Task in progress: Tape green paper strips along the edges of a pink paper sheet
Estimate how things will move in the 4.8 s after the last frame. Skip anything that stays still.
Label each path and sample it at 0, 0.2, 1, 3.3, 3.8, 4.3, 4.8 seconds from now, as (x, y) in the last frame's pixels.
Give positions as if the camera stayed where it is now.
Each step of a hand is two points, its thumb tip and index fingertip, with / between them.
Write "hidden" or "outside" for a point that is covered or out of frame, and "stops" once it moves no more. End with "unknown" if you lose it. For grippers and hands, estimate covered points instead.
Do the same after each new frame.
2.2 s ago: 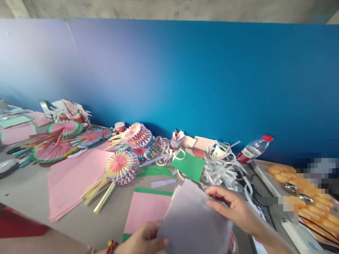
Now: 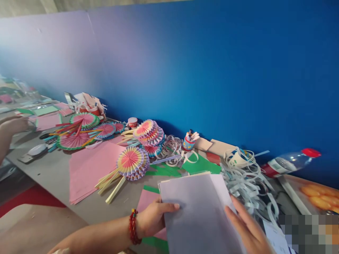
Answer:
stack of lavender paper sheets: (199, 216) (204, 222) (188, 218) hidden hidden hidden (172, 166)
pile of white tape backing scraps: (247, 189) (247, 189) (247, 189) (254, 190) (244, 185) (250, 187) (264, 184)
left hand: (181, 207)/(186, 200) (183, 206)/(188, 203) (174, 203)/(176, 206) unknown

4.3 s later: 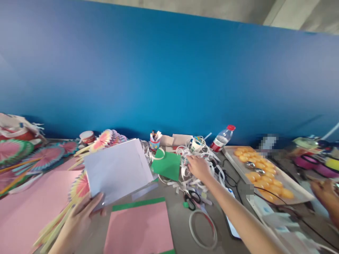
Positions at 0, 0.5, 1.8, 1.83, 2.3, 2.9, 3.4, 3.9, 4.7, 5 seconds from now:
stack of lavender paper sheets: hidden (136, 174) (180, 160) (181, 160) (179, 157) (178, 160) (178, 157) stops
pile of white tape backing scraps: (200, 168) (191, 171) stops
right hand: (189, 164)/(185, 159) (171, 180)/(168, 175) unknown

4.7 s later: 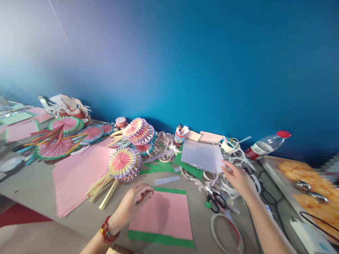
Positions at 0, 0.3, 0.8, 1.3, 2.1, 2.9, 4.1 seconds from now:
left hand: (152, 192)/(155, 195) (152, 199)/(156, 197) (155, 206)/(160, 204) (158, 202)/(161, 202) (185, 175)/(193, 166) (191, 166)/(191, 165) (222, 167)/(225, 170)
right hand: (223, 168)/(221, 164) (220, 174)/(219, 169) (190, 214)/(182, 207) (193, 215)/(187, 212) (207, 190)/(204, 187) (227, 181)/(224, 183) (226, 174)/(221, 172)

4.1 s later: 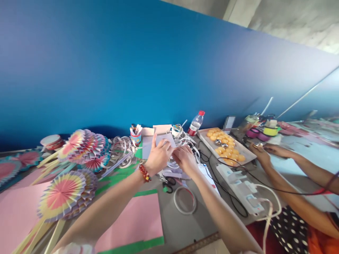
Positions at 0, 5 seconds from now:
left hand: (169, 151)/(172, 152) (105, 230)/(109, 210)
right hand: (174, 155)/(171, 154) (156, 221)/(152, 201)

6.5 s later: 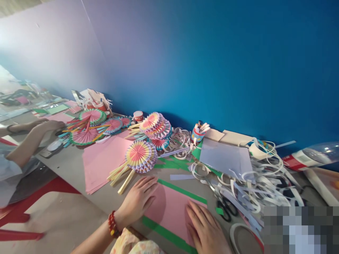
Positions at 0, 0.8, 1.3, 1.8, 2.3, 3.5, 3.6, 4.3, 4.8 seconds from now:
pink sheet with green edge strips: (173, 212) (173, 212) (173, 212) (177, 214) (175, 214) (178, 218) (176, 216) (181, 215) (180, 214)
left hand: (154, 196)/(162, 184) (157, 202)/(164, 191) (166, 218)/(171, 197) (167, 234)/(174, 210) (161, 211)/(168, 199) (161, 184)/(160, 186) (160, 182)/(159, 185) (158, 176)/(156, 180) (156, 179)/(153, 183)
right hand: (192, 223)/(185, 208) (188, 219)/(186, 207) (191, 221)/(186, 208) (192, 221)/(185, 208) (186, 221)/(180, 210) (198, 202)/(195, 198) (200, 199)/(199, 200) (206, 199)/(209, 208) (208, 198)/(208, 206)

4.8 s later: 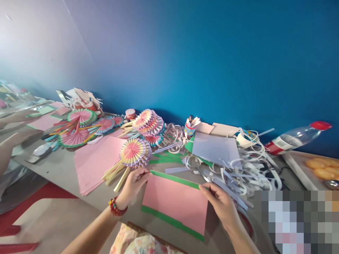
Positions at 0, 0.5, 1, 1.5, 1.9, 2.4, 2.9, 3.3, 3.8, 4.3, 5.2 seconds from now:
pink sheet with green edge strips: (175, 203) (176, 204) (175, 202) (172, 201) (171, 205) (176, 197) (174, 197) stops
left hand: (151, 173)/(149, 178) (152, 177)/(152, 181) (152, 174)/(151, 178) (154, 179)/(146, 185) (154, 200)/(160, 179) (164, 209)/(171, 188) (161, 204)/(169, 186) (163, 206)/(169, 186) (156, 192)/(162, 180) (156, 194)/(159, 178) (157, 191)/(157, 169)
right hand: (200, 186)/(201, 193) (203, 188)/(201, 188) (205, 187)/(201, 185) (206, 188)/(202, 182) (192, 209)/(185, 197) (194, 210)/(186, 198) (190, 207)/(185, 196) (191, 203)/(185, 193) stops

